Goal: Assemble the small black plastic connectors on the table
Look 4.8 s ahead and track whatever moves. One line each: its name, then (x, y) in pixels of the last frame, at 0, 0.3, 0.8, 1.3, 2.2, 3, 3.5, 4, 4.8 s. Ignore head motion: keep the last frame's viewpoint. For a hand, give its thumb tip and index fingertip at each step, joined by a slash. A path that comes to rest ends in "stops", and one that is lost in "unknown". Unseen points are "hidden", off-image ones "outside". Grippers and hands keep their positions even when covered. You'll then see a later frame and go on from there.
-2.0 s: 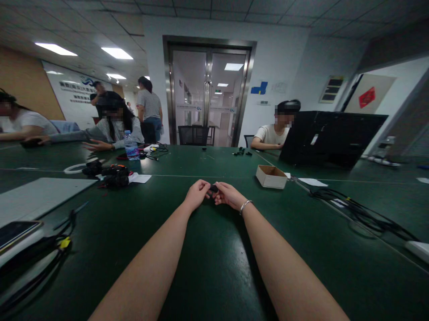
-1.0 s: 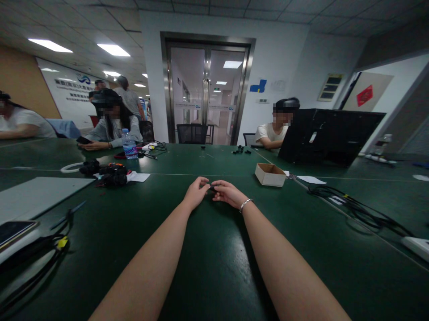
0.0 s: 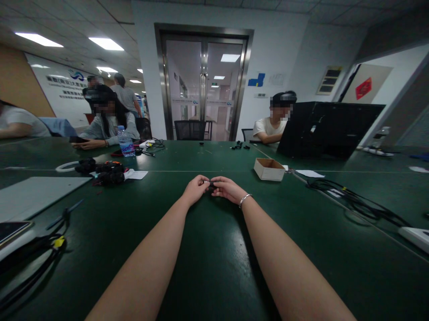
right hand: (213, 185)/(212, 181) (213, 185)/(212, 180) (208, 184)/(210, 178) (209, 177)/(210, 180) (208, 179)/(210, 178) (210, 177)/(211, 178) (207, 179)/(210, 177) (210, 177)/(210, 179) (209, 182)/(210, 177)

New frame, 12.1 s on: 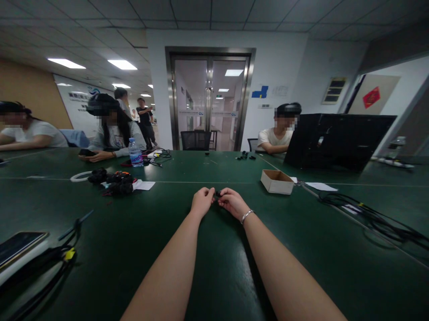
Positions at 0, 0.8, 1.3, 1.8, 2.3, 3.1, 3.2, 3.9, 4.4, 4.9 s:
right hand: (220, 200)/(222, 194) (219, 195)/(219, 189) (219, 187)/(221, 193) (220, 186)/(221, 193) (216, 191)/(220, 192) (217, 190)/(219, 191) (218, 188)/(220, 192) (217, 189)/(219, 191) (216, 192)/(218, 189) (216, 194)/(217, 188)

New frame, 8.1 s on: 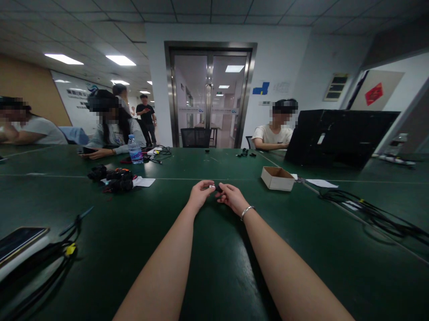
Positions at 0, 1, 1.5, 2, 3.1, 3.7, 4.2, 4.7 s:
left hand: (216, 188)/(214, 184) (215, 185)/(212, 195) (217, 189)/(214, 187) (217, 188)/(214, 188) (213, 185)/(212, 192) (210, 183)/(211, 193) (213, 183)/(212, 187) (215, 186)/(214, 189)

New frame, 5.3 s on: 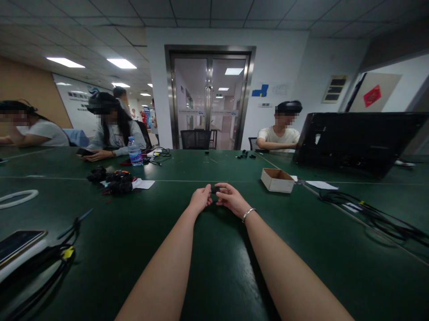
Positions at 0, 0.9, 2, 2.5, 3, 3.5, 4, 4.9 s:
left hand: (210, 184)/(211, 196) (216, 189)/(214, 189) (211, 185)/(213, 194) (217, 190)/(215, 189) (215, 188)/(214, 190) (213, 186)/(213, 189) stops
right hand: (216, 194)/(217, 186) (218, 189)/(219, 186) (216, 191)/(217, 185) (219, 185)/(220, 189) stops

